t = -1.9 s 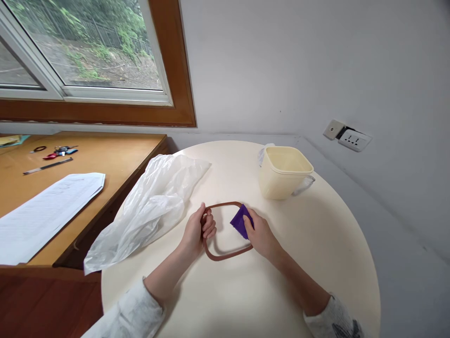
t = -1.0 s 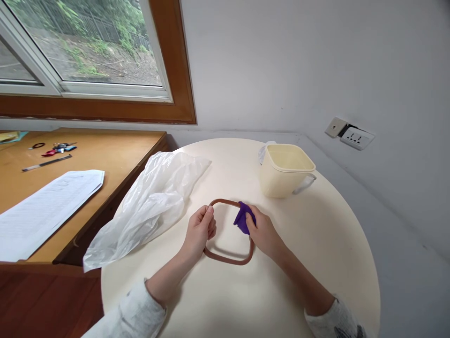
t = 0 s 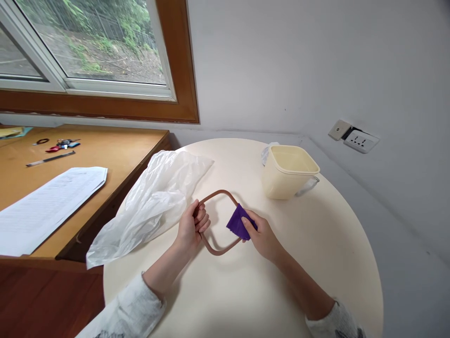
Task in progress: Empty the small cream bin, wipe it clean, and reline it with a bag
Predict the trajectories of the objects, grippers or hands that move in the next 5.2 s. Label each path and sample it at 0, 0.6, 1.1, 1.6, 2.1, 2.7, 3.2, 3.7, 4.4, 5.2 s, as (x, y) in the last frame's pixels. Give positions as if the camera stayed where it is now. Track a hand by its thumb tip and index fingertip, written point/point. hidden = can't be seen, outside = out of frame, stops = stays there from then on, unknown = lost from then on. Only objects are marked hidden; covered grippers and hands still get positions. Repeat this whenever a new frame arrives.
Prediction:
brown square plastic rim ring: (221, 223) (225, 224) (233, 224) (237, 223) (228, 211) (243, 208) (242, 208) (240, 214) (242, 242) (320, 234)
purple cloth: (240, 223) (244, 222) (256, 221) (263, 220) (262, 222) (269, 216) (269, 218) (273, 222) (266, 224) (354, 246)
left hand: (201, 200)/(202, 212) (206, 201)/(206, 213) (210, 201)/(213, 213) (212, 202)/(217, 213) (203, 199)/(208, 207) (219, 210)/(223, 220) (222, 210)/(223, 213) (221, 210)/(224, 205) (228, 218)/(233, 216) (231, 219)/(233, 224)
right hand: (243, 218)/(236, 215) (249, 215)/(253, 229) (262, 205)/(252, 220) (267, 205)/(258, 214) (263, 209)/(254, 217) (266, 209)/(266, 218) (266, 209)/(270, 221) (270, 209)/(270, 221) (255, 221)/(258, 227) (346, 243)/(349, 257)

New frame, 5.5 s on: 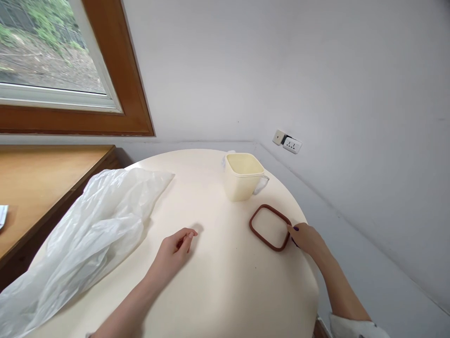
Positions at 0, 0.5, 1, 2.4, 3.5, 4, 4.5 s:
purple cloth: (296, 229) (288, 217) (256, 214) (216, 218) (194, 229) (196, 228) (199, 238)
left hand: (193, 233)/(197, 239) (191, 235)/(195, 240) (188, 237)/(193, 243) (192, 228)/(195, 234) (190, 221)/(185, 222) stops
right hand: (288, 227)/(295, 240) (283, 217)/(287, 220) (249, 212)/(246, 205) (213, 206)/(214, 197) (196, 230)/(199, 225) (194, 231)/(194, 220) (200, 225)/(206, 226)

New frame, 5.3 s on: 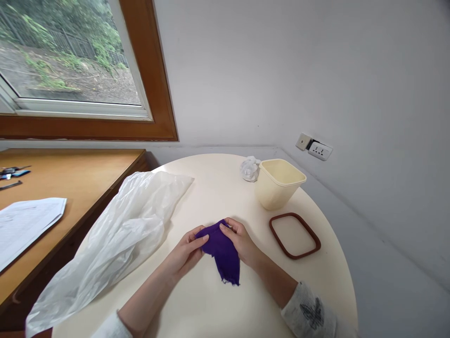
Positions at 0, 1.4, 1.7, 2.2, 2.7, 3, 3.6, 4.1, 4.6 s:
brown square plastic rim ring: (295, 236) (295, 236) (295, 236) (295, 236) (295, 236) (291, 235) (249, 229) stops
purple cloth: (221, 250) (194, 247) (188, 250) (188, 253) (196, 248) (203, 248) (199, 255) (206, 253) (224, 232)
small cream bin: (278, 184) (276, 186) (264, 188) (214, 182) stops
left hand: (210, 235)/(210, 237) (199, 228)/(200, 233) (193, 226)/(194, 236) (196, 227)/(194, 239) (196, 229)/(199, 228) (206, 239)/(207, 230) (203, 242)/(205, 240) (206, 245)/(213, 236) (200, 234)/(200, 232)
right hand: (221, 225)/(220, 229) (274, 191)/(278, 181) (262, 188)/(262, 187) (200, 188)/(200, 184) (263, 219)/(267, 223) (272, 240)/(275, 246) (218, 230)/(211, 232) (217, 240)/(212, 236) (230, 228)/(222, 221)

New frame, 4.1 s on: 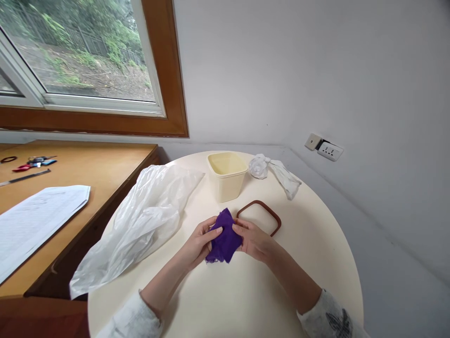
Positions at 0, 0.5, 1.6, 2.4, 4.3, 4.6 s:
purple cloth: (224, 237) (240, 219) (287, 228) (313, 239) (367, 254) (367, 254)
large loose white plastic bag: (141, 222) (141, 222) (141, 222) (151, 218) (280, 144) (269, 142)
left hand: (225, 229)/(230, 222) (217, 221)/(216, 219) (227, 234)/(231, 232) (157, 238)/(170, 226) (234, 156)/(239, 151) (242, 164)/(243, 157)
right hand: (233, 225)/(227, 223) (247, 215)/(238, 209) (291, 223)/(287, 215) (313, 226)/(315, 213) unknown

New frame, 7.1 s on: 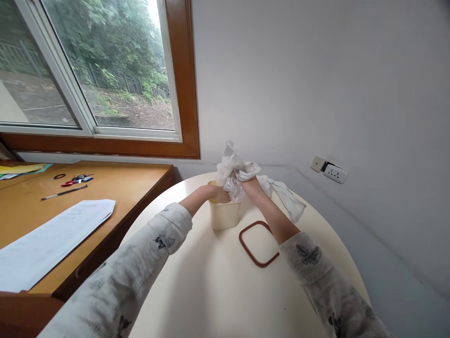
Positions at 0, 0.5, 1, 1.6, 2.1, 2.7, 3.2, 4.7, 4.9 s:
large loose white plastic bag: (233, 174) (231, 173) (218, 179) (215, 189) (213, 202) (222, 228) (215, 229) (214, 223) (216, 223)

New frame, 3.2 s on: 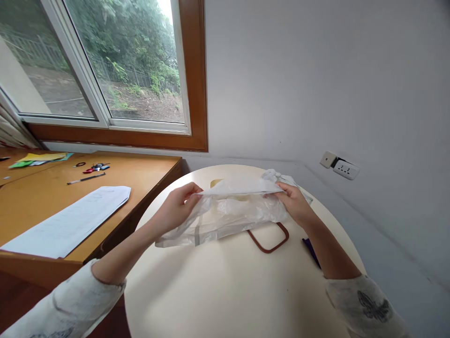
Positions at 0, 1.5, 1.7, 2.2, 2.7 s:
left hand: (202, 194)/(202, 199) (199, 204)/(198, 202) (185, 186)/(182, 185) (225, 213)/(210, 192) (226, 230)/(211, 198)
right hand: (271, 190)/(265, 190) (250, 202)/(249, 197) (259, 196)/(266, 182) (239, 215)/(252, 191) (260, 214)/(257, 191)

